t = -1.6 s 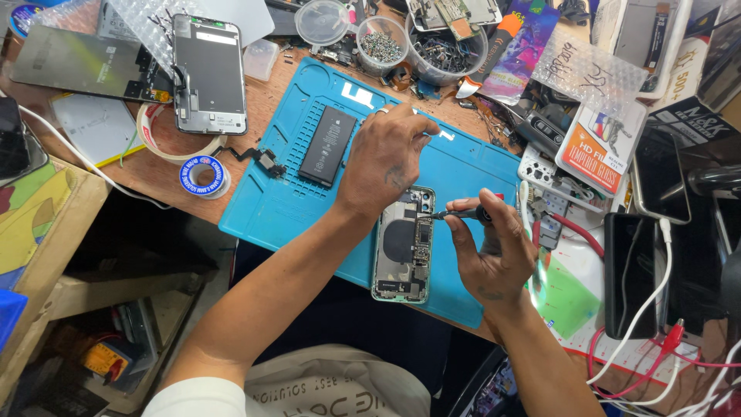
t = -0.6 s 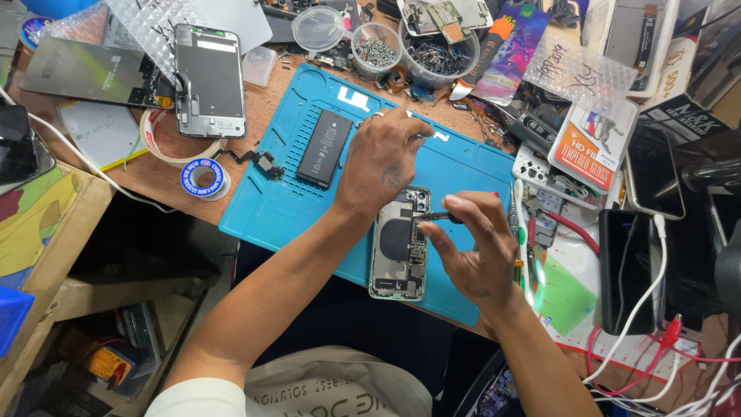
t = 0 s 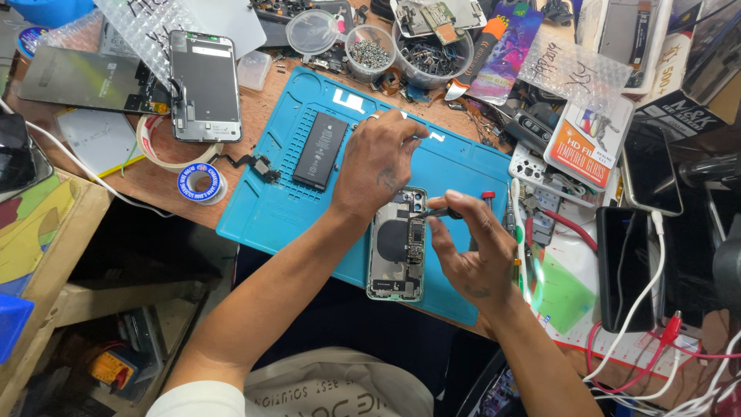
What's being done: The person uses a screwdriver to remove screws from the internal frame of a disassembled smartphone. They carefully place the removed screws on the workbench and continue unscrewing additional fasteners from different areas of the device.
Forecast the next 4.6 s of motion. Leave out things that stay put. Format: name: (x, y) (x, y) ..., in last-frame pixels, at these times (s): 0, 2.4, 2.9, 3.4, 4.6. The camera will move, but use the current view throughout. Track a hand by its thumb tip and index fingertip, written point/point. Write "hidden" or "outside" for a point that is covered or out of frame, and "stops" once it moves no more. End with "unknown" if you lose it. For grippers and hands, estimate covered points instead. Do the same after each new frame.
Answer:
precision screwdriver with black cap: (441, 212) (451, 209) (449, 210) (447, 213) (461, 206)
right hand: (429, 223)/(447, 194) (437, 218)/(460, 189) (437, 220)/(462, 190) (435, 219)/(459, 191) (446, 218)/(489, 178)

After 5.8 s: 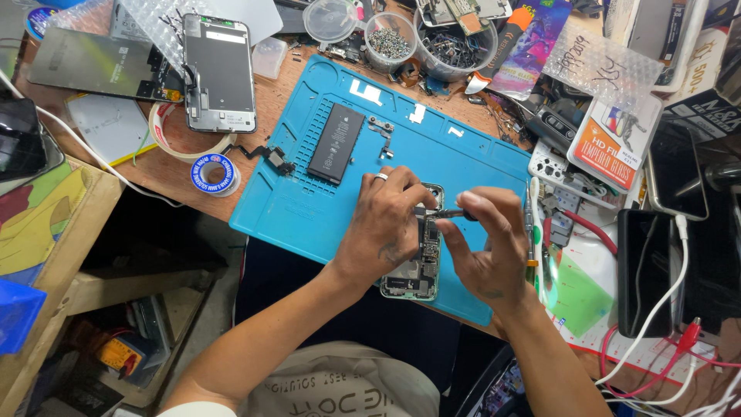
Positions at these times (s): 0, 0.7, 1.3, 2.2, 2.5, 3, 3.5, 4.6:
precision screwdriver with black cap: (454, 213) (465, 211) (477, 208) (590, 194) (589, 197) (595, 198) (559, 195) (549, 196)
left hand: (408, 216)/(428, 207) (424, 217)/(431, 212) (431, 223)/(429, 215) (474, 131)/(483, 136) (470, 133)/(479, 138) (477, 138)/(481, 136) (427, 214)/(423, 207) (435, 216)/(430, 212)
right hand: (439, 224)/(466, 194) (453, 219)/(480, 192) (469, 218)/(504, 186) (583, 197)/(658, 182) (580, 202)/(656, 187) (586, 201)/(662, 186) (550, 198)/(611, 174) (538, 198)/(590, 172)

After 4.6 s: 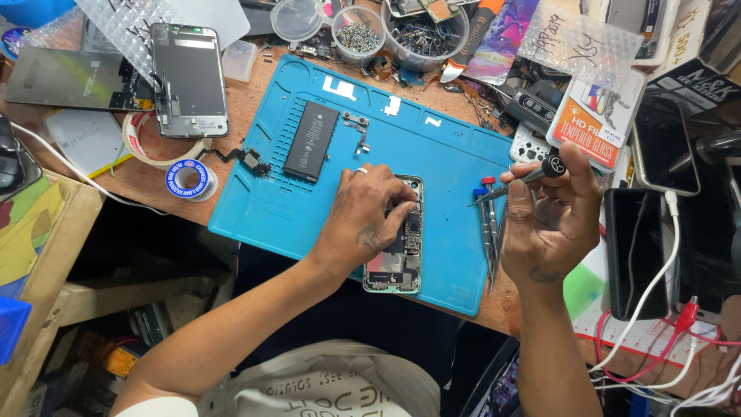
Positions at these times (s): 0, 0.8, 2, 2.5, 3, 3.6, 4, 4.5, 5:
precision screwdriver with black cap: (523, 180) (516, 182) (515, 185) (512, 185) (491, 189) stops
right hand: (513, 183)/(562, 153) (509, 183)/(556, 154) (507, 185)/(554, 155) (504, 187)/(548, 156) (484, 193)/(523, 162) stops

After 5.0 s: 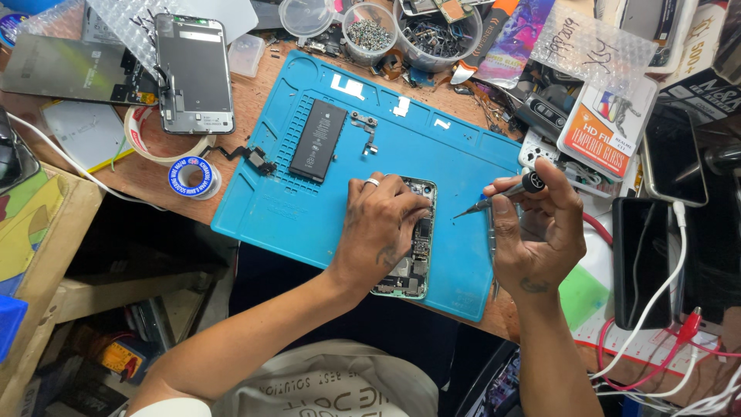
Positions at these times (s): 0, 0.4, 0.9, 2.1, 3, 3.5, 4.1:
precision screwdriver with black cap: (504, 195) (510, 191) (477, 216) (475, 219) (466, 220) stops
left hand: (425, 214)/(427, 208) (433, 212)/(445, 208) (407, 221)/(445, 205) (422, 213)/(415, 214) (424, 214)/(414, 219) (425, 217)/(418, 222) (424, 214)/(420, 216)
right hand: (496, 198)/(536, 169) (504, 196)/(544, 162) (453, 216)/(459, 197) (444, 218)/(450, 203) (444, 217)/(447, 209) stops

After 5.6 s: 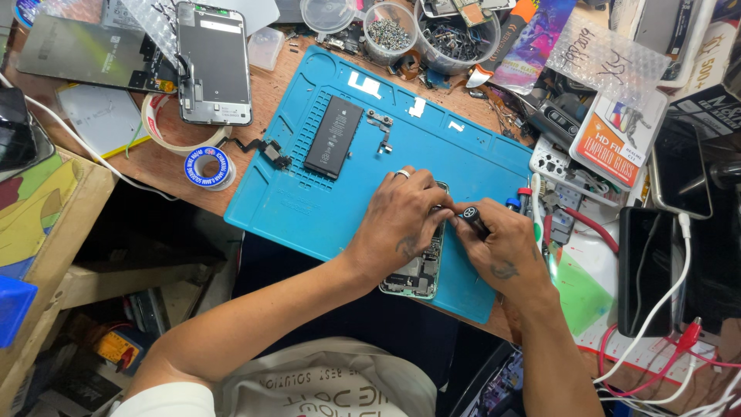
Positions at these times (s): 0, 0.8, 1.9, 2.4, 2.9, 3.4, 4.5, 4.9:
precision screwdriver with black cap: (476, 222) (479, 213) (478, 218) (473, 219) (461, 228) (460, 224) (465, 232) (478, 191)
left hand: (451, 214)/(449, 210) (428, 208)/(432, 208) (405, 182)/(407, 169) (415, 184)/(412, 170) (416, 185)/(414, 175) (417, 185)/(415, 175) (414, 182)/(413, 174) (406, 176)/(407, 170)
right hand: (456, 222)/(456, 205) (452, 207)/(458, 217) (449, 210)/(457, 214) (438, 219)/(441, 209) (431, 226)/(431, 211) (431, 223)/(436, 210) (441, 223)/(436, 209) (475, 198)/(479, 166)

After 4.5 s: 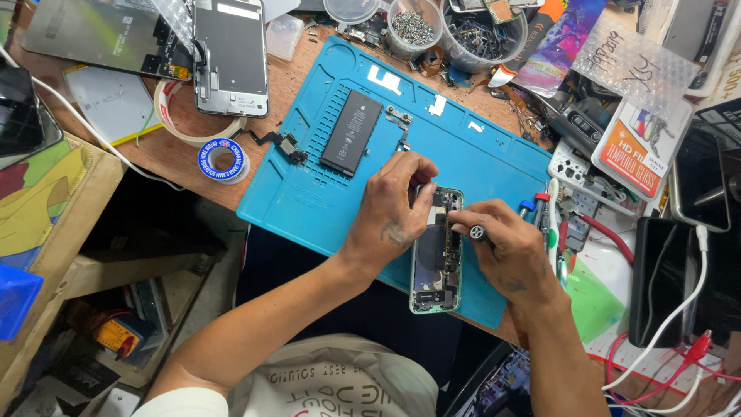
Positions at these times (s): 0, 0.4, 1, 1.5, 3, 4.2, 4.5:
precision screwdriver with black cap: (483, 237) (498, 196) (504, 203) (509, 202) (503, 204) stops
left hand: (434, 185)/(434, 177) (426, 179)/(428, 172) (446, 212)/(440, 201) (446, 218)/(440, 213) (454, 223)/(450, 213) (449, 217)/(440, 214) (448, 219)/(438, 216)
right hand: (459, 227)/(454, 213) (494, 202)/(500, 170) (496, 209)/(508, 178) (498, 212)/(511, 181) (489, 214)/(501, 181) stops

